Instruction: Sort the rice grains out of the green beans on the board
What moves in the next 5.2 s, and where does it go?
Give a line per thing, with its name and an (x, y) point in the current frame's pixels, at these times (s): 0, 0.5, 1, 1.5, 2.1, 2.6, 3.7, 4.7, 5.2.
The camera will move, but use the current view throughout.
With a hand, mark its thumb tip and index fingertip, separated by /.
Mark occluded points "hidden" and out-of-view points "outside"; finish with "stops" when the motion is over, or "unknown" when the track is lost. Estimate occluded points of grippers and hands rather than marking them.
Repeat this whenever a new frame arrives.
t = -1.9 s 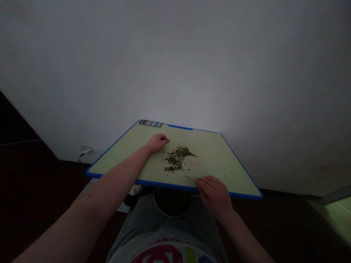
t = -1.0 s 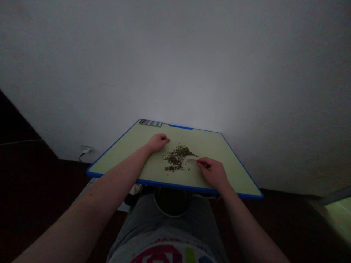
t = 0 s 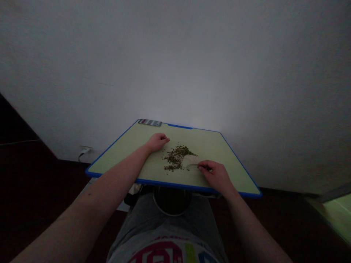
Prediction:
clear plastic protractor: (195, 166) (193, 170) (197, 167) (196, 168) (193, 167) (196, 164) (195, 161) (192, 163) (191, 160)

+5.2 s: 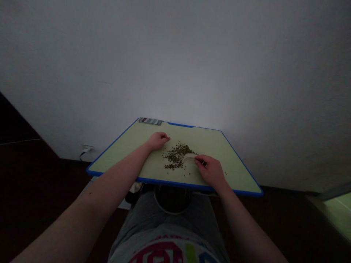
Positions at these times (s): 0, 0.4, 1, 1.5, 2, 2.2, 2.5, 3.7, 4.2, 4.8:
right hand: (198, 162)/(195, 159) (200, 165)/(197, 162) (200, 166)/(197, 164) (198, 167)/(194, 164) (199, 167)/(195, 164) (199, 166)/(195, 163) (198, 165)/(195, 162) (197, 162)/(194, 159) (198, 165)/(195, 162) (199, 168)/(196, 166)

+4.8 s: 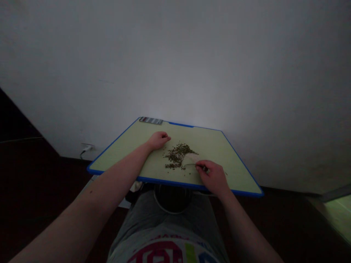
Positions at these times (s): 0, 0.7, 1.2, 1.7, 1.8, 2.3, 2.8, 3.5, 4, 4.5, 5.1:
clear plastic protractor: (193, 165) (193, 167) (196, 164) (192, 164) (192, 165) (194, 164) (194, 162) (192, 165) (199, 166) (192, 175) (191, 171)

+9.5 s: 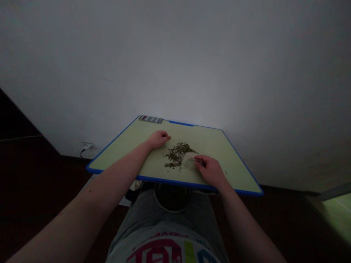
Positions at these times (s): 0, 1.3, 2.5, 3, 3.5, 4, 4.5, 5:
clear plastic protractor: (192, 164) (188, 176) (185, 171) (184, 174) (183, 173) (183, 166) (170, 171) (179, 173)
right hand: (198, 163)/(195, 158) (194, 174)/(190, 169) (191, 168)/(187, 164) (190, 172)/(186, 167) (188, 170)/(184, 165) (187, 166)/(183, 161) (176, 167)/(171, 162) (185, 170)/(181, 166)

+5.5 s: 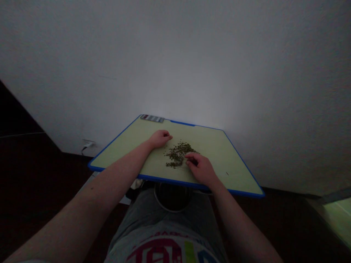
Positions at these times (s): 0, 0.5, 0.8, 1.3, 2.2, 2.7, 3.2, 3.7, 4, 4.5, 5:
clear plastic protractor: (185, 164) (177, 171) (179, 172) (181, 172) (185, 166) (185, 173) (203, 167) (185, 174) (192, 171) (195, 170) (195, 163)
right hand: (189, 162)/(185, 157) (183, 168)/(178, 163) (185, 169)/(180, 164) (187, 169)/(183, 164) (191, 166)/(187, 160) (191, 171)/(187, 166) (210, 169)/(208, 166) (188, 184)/(181, 179) (197, 180)/(190, 175) (202, 177)/(195, 173) (200, 168)/(195, 165)

